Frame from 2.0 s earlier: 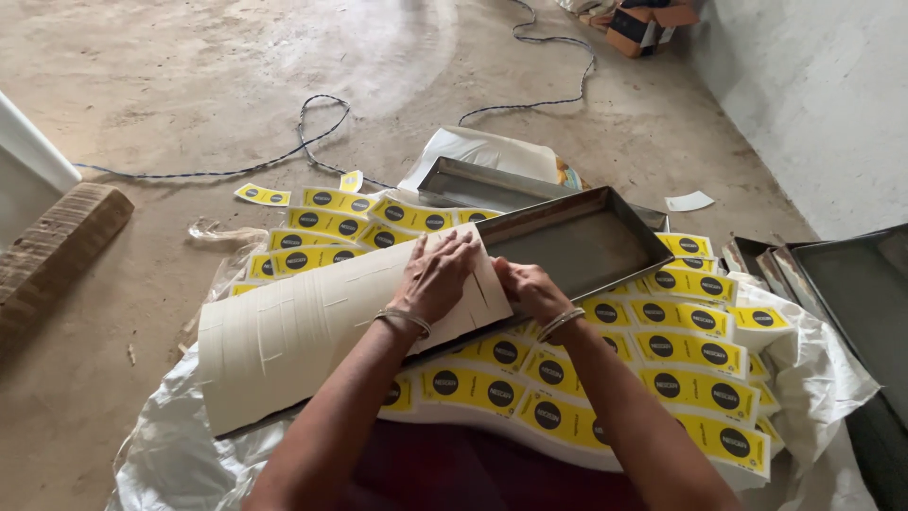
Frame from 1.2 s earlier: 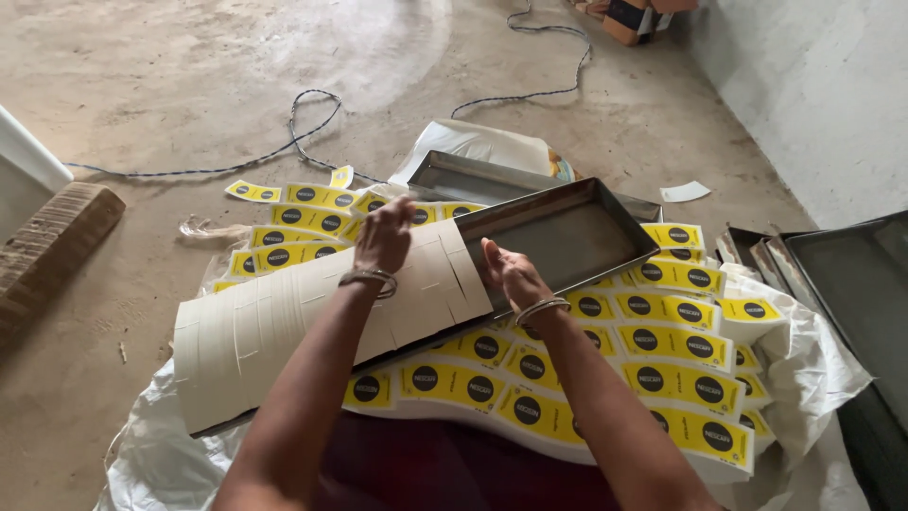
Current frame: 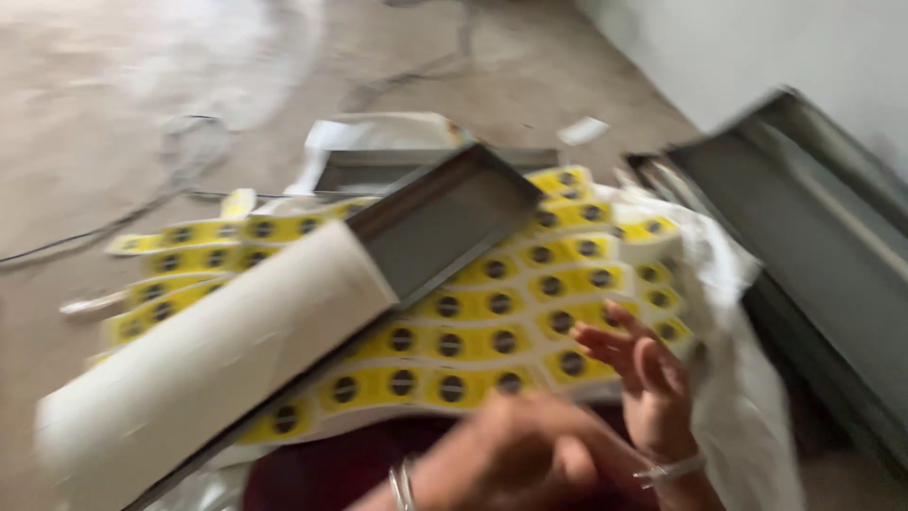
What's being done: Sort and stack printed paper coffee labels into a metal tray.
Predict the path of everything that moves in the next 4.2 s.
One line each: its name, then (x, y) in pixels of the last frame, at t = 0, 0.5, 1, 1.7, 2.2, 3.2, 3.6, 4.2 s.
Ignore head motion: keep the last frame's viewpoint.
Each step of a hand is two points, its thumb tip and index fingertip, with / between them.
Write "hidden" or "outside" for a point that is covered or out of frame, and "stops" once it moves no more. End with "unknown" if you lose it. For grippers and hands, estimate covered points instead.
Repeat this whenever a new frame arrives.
stack of yellow coffee labels: (645, 230) (645, 230) (645, 230) (645, 230) (645, 230) (645, 230) (677, 248) (673, 242)
right hand: (647, 337)/(611, 303) (819, 406)/(799, 396) (691, 331)/(712, 323) (689, 334)/(695, 325) (707, 334)/(732, 313) (734, 297)/(732, 303) (685, 254)/(678, 257) (687, 233)/(683, 242)

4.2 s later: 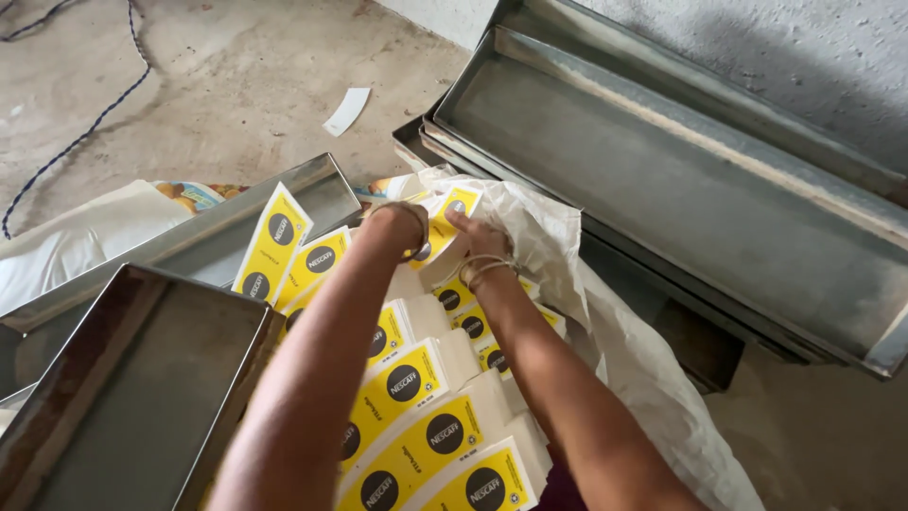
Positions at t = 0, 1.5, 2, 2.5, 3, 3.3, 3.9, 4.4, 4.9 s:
stack of yellow coffee labels: (443, 230) (410, 193) (400, 44) outside outside (298, 504) outside outside outside
left hand: (423, 237)/(414, 228) (404, 237)/(387, 233) (404, 233)/(392, 229) (269, 306)/(312, 250) outside outside/(245, 478) outside outside outside
right hand: (450, 213)/(456, 217) (410, 199)/(408, 195) (398, 30)/(407, 19) outside/(368, 462) outside/(245, 449) (388, 490)/(295, 424) outside outside outside

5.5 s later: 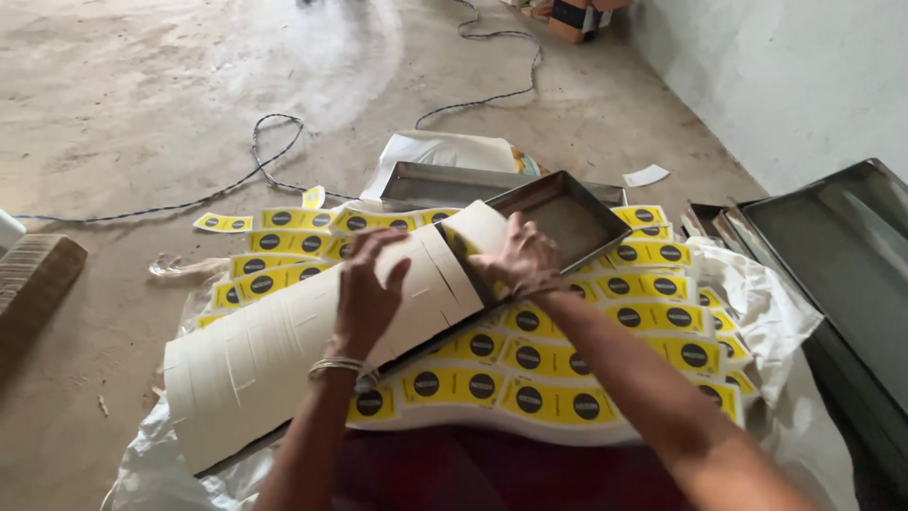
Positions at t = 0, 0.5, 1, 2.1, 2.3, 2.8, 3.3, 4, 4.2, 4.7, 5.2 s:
single white-backed paper label: hidden hidden hidden hidden hidden hidden hidden (505, 242) (498, 251) (501, 230) (486, 220)
left hand: (407, 259)/(398, 226) (455, 283)/(458, 255) (482, 308)/(483, 262) (490, 286)/(489, 241) (492, 277)/(492, 235) (504, 282)/(509, 239) (523, 280)/(517, 268) (495, 253)/(488, 254) (494, 256)/(492, 251) (494, 250)/(487, 234) (489, 246)/(486, 233)
right hand: (480, 263)/(517, 228) (499, 248)/(492, 249) (506, 300)/(485, 261) (477, 214)/(465, 208) (499, 204)/(478, 212) (681, 343)/(658, 310) (816, 463)/(796, 451) (513, 267)/(520, 215) (505, 280)/(505, 226) (508, 222)/(498, 206) (500, 230)/(488, 225)

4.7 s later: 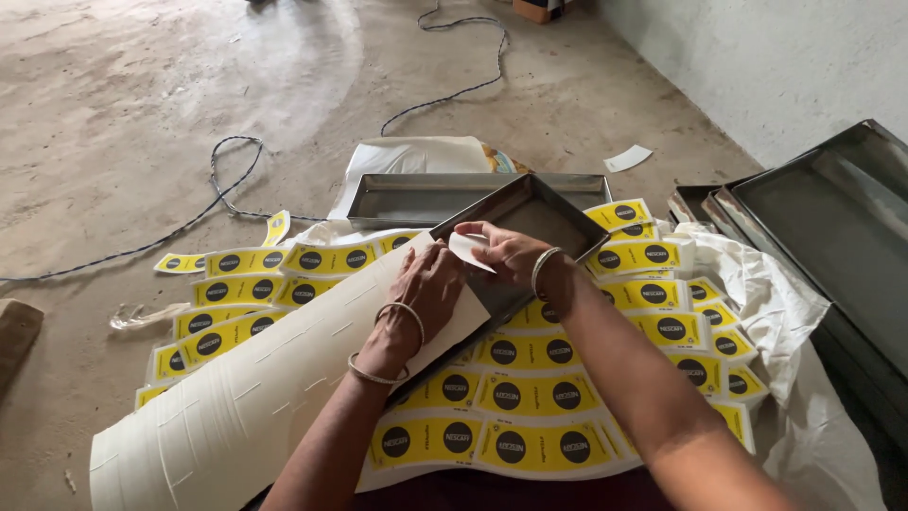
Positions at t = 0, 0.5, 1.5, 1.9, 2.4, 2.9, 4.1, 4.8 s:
single white-backed paper label: (471, 251) (450, 247) hidden hidden hidden hidden hidden hidden
stack of yellow coffee labels: (726, 345) (726, 345) (726, 345) (726, 345) (726, 345) (726, 345) (726, 345) (746, 344)
left hand: (462, 278)/(454, 261) (456, 275)/(451, 261) (429, 226)/(419, 222) (458, 265)/(465, 248) (469, 311)/(480, 260) (743, 310)/(751, 295) (734, 357)/(726, 345) (738, 360)/(737, 358)
right hand: (477, 243)/(466, 224) (467, 255)/(454, 250) (492, 322)/(458, 285) (491, 308)/(463, 276) (770, 348)/(769, 347) (725, 371)/(730, 360) (707, 366)/(721, 358) (738, 367)/(757, 359)

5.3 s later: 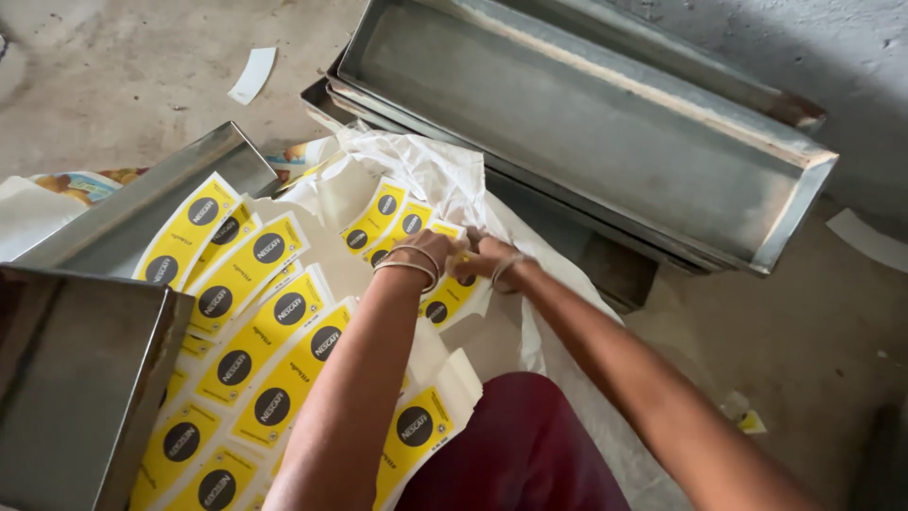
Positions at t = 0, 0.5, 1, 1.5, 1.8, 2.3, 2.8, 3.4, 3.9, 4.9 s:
stack of yellow coffee labels: (440, 255) (443, 255) (462, 265) (538, 332) (421, 337) (281, 448) (236, 479) stops
stack of yellow coffee labels: (399, 236) (399, 236) (399, 236) (399, 236) (399, 236) (399, 236) (399, 236) (399, 236) (402, 244) (502, 284)
stack of yellow coffee labels: hidden hidden hidden hidden hidden (415, 271) (415, 271) (415, 271) (422, 270) (499, 313)
left hand: (454, 267)/(460, 254) (441, 267)/(457, 237) (442, 257)/(455, 242) (474, 230)/(472, 214) (429, 332)/(416, 285) (294, 422)/(268, 382) (404, 245)/(431, 222) (383, 268)/(426, 224) (402, 230)/(431, 202) (513, 298)/(541, 270)
right hand: (455, 268)/(463, 243) (453, 281)/(474, 271) (453, 274)/(461, 259) (552, 325)/(563, 298) (455, 277)/(436, 222) (414, 261)/(430, 229) (411, 240)/(423, 220) (421, 255)/(438, 240) (422, 253)/(439, 234) (512, 314)/(528, 287)

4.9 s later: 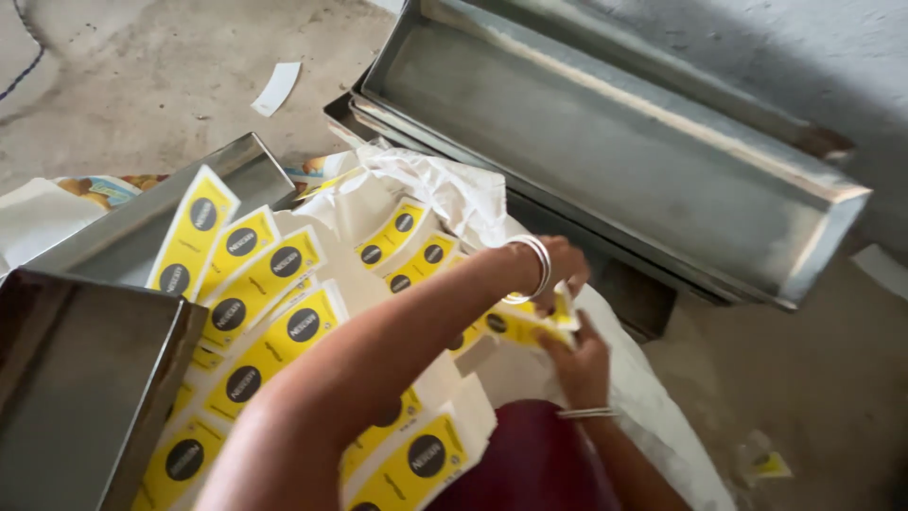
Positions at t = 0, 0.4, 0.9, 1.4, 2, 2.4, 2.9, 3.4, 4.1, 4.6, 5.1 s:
stack of yellow coffee labels: (256, 475) (256, 475) (256, 475) (256, 475) (256, 475) (256, 475) (265, 490) outside outside outside outside
stack of yellow coffee labels: (532, 299) (484, 317) outside outside outside (306, 454) (297, 435) outside outside outside outside
stack of yellow coffee labels: (525, 329) (566, 310) (510, 474) outside outside (336, 405) (315, 381) outside (277, 507) outside outside
left hand: (541, 315)/(571, 288) (517, 351)/(517, 322) outside outside outside (224, 393)/(273, 384) (250, 379)/(299, 387) outside outside/(171, 509) outside outside
right hand: (540, 330)/(558, 305) (560, 320)/(537, 279) outside outside outside (303, 437)/(294, 407) (260, 428)/(261, 407) outside outside/(185, 505) outside outside/(246, 438)

